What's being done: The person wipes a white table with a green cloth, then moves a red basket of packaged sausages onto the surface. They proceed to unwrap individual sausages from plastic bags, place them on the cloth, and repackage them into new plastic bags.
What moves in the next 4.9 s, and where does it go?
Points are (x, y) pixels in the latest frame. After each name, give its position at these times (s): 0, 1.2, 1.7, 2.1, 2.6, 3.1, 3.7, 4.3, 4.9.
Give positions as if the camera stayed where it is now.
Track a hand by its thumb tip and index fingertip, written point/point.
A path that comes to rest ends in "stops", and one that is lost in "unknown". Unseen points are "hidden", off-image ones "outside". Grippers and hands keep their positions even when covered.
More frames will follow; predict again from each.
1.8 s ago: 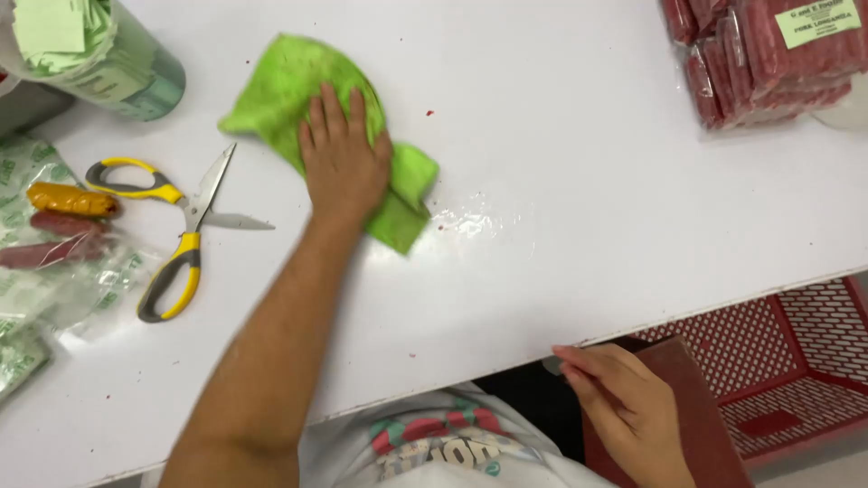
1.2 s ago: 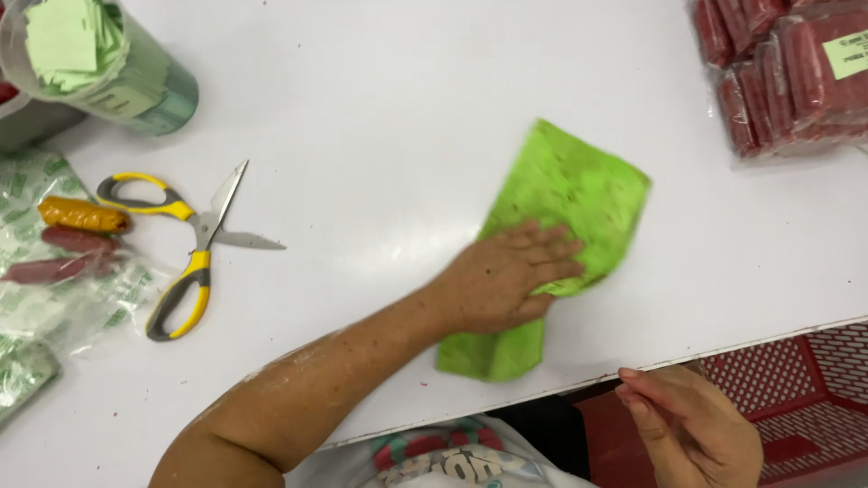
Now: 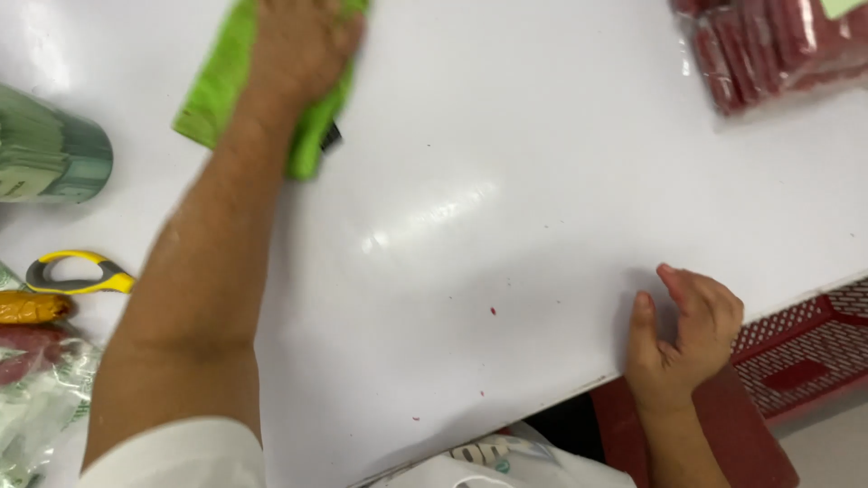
white bag with maroon print: hidden hidden outside (232, 461) (215, 477) (337, 428) (385, 471) (478, 408) (490, 396)
right hand: (651, 291)/(666, 272) (673, 450)/(679, 433) (563, 429)/(560, 439) (489, 373)/(479, 357) (494, 364)/(476, 340) (495, 355)/(472, 335) (482, 405)/(473, 372) (513, 315)/(522, 298) (502, 390)/(493, 372)

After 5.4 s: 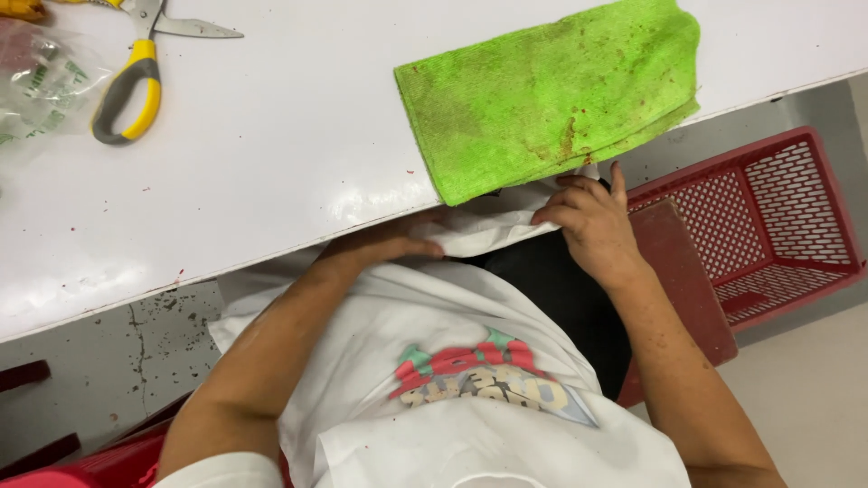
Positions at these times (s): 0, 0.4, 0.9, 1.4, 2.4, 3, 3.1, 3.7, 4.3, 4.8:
green cloth: (549, 99) (549, 99) (536, 116) (234, 172) (435, 187) (443, 175) (488, 219) outside (365, 93) (480, 246)
white bag with maroon print: (495, 228) (477, 255) (498, 244) (479, 245) (513, 249) (506, 259) (512, 281) (466, 246) (479, 248) (517, 237)
left hand: (446, 255)/(443, 216) (413, 324)/(413, 307) (583, 151)/(610, 100) (198, 224)/(224, 206) (336, 179)/(375, 181) (479, 197)/(486, 146) (502, 219)/(511, 204) (63, 245)/outside (412, 149)/(407, 88) (487, 282)/(467, 270)
right hand: (552, 211)/(537, 219) (573, 214)/(551, 228) (578, 241)/(553, 234) (573, 243)/(555, 249) (564, 242)/(550, 248) (565, 262)/(547, 259) (566, 263)/(551, 257) (562, 253)/(543, 253) (560, 260)/(540, 267) (560, 258)/(540, 267)

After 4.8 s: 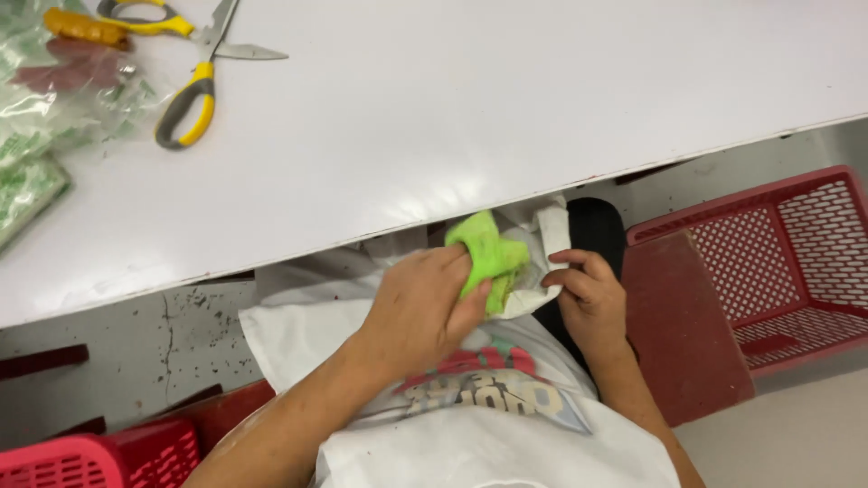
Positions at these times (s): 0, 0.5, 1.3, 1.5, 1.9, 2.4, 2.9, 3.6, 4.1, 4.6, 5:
green cloth: (486, 260) (467, 285) (491, 136) (643, 102) (820, 63) outside (497, 192) (314, 103) outside outside (608, 33)
white bag with maroon print: (522, 255) (499, 270) (499, 255) (497, 266) (514, 266) (533, 265) (507, 250) (486, 255) (488, 269) (494, 276) (492, 253)
left hand: (489, 295)/(473, 283) (452, 288)/(468, 283) (563, 173)/(552, 98) (709, 153)/(711, 83) outside outside (492, 244)/(532, 197) (335, 161)/(328, 77) outside unknown
right hand: (567, 280)/(546, 287) (553, 289)/(535, 292) (560, 291)/(546, 289) (554, 288)/(544, 289) (553, 291)/(546, 296) (573, 290)/(565, 291) (563, 285)/(551, 287) (548, 281)/(538, 284) (548, 291)/(537, 293) (552, 278)/(545, 285) (553, 283)/(543, 282)

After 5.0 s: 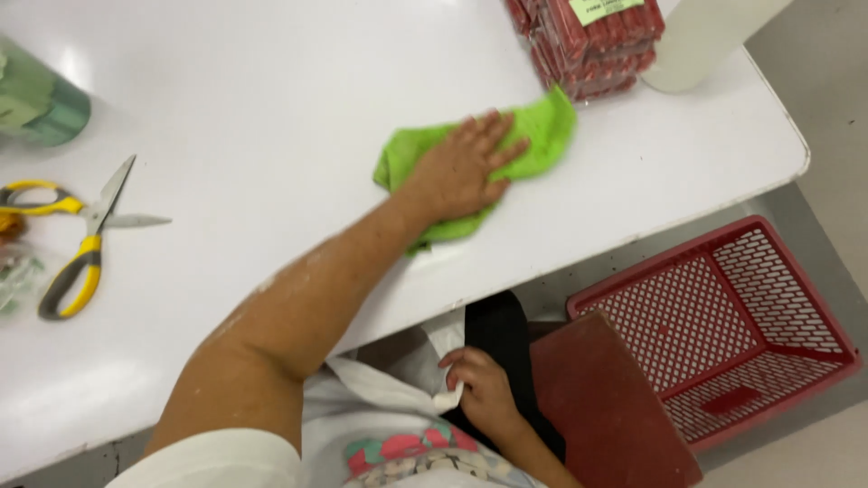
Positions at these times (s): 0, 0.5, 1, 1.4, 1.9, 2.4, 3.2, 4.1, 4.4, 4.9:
green cloth: (468, 165) (547, 208) (576, 192) (341, 380) (258, 289) (430, 398) (393, 437) (310, 377) (240, 318) (300, 303)
white bag with maroon print: (404, 366) (412, 363) (432, 377) (423, 352) (387, 373) (375, 359) (253, 459) stops
left hand: (516, 184)/(530, 139) (567, 164)/(575, 157) (593, 233)/(630, 202) (336, 375)/(356, 348) (291, 302)/(288, 268) (411, 413)/(415, 381) outside/(390, 353) (188, 432)/(222, 361) (151, 389)/(173, 329) (209, 305)/(189, 298)
right hand: (469, 389)/(454, 392) (454, 376)/(452, 389) (464, 376)/(460, 388) (457, 370)/(456, 384) (454, 368)/(455, 385) (455, 402)/(440, 404) (411, 381)/(406, 359) (402, 290)/(398, 285) (376, 312)/(347, 289) (371, 238)/(383, 226)

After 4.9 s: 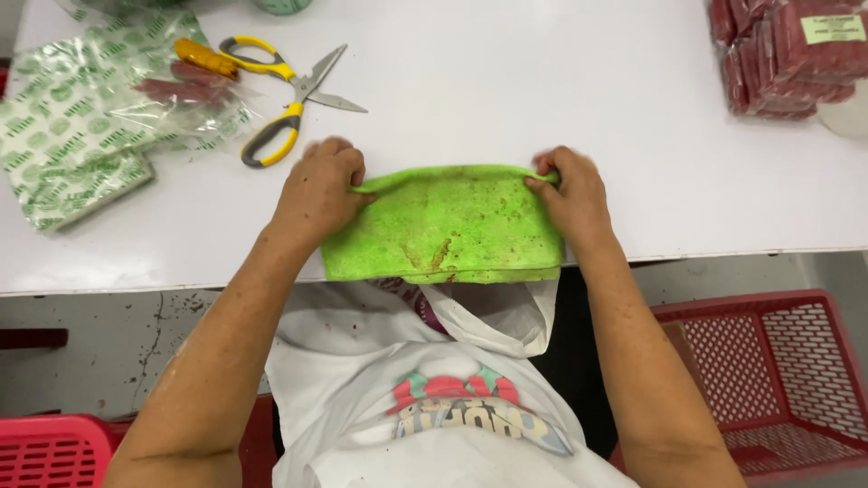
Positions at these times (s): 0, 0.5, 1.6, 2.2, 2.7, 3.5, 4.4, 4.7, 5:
green cloth: (445, 225) (483, 326) (468, 176) stops
white bag with maroon print: (486, 316) (486, 316) (486, 316) (486, 316) (505, 310) hidden (185, 338) (169, 326) (169, 326)
left hand: (369, 201)/(356, 189) (317, 264)/(322, 211) (473, 156)/(472, 146) (509, 263)/(502, 265) (497, 328)/(505, 299) (287, 224)/(291, 231) (192, 376)/(173, 381) (223, 343)/(153, 356) (207, 203)/(129, 174)
right hand: (526, 186)/(542, 178) (671, 275)/(699, 215) (472, 186)/(495, 134) (472, 199)/(493, 146) (474, 193)/(490, 145) (479, 185)/(492, 142) (503, 183)/(505, 146) (495, 179)/(496, 144) (493, 183)/(495, 148)

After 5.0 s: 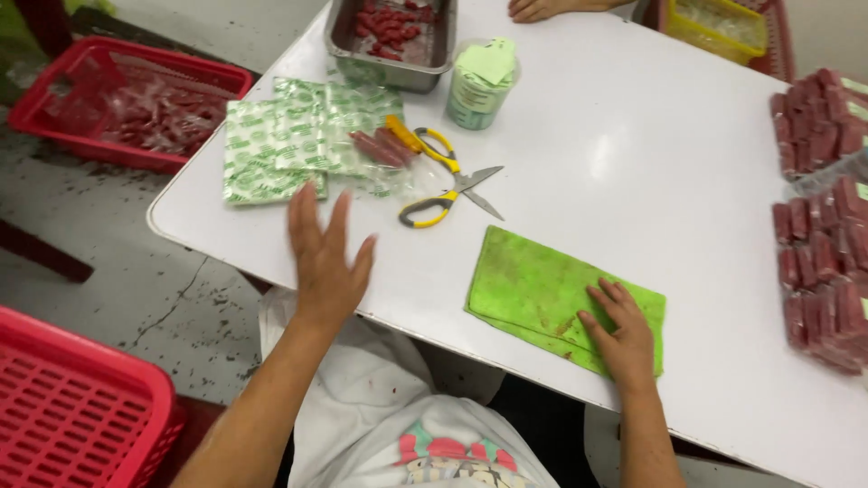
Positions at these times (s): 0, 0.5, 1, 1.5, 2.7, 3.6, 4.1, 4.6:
clear plastic bag with red sausages: (384, 149) (392, 147) (417, 83) (420, 108) stops
green-printed plastic bags: (315, 133) (315, 133) (315, 133) (330, 135) (293, 144) (292, 154) stops
orange wrapped sausage: (403, 133) (403, 133) (403, 133) (405, 128) (384, 140) stops
left hand: (369, 234)/(342, 193) (396, 131)/(395, 138) (423, 53)/(432, 44) (367, 182)/(359, 146) (343, 121)/(325, 89) (330, 318)/(333, 300) (349, 312)/(346, 286) (335, 247)/(322, 218)

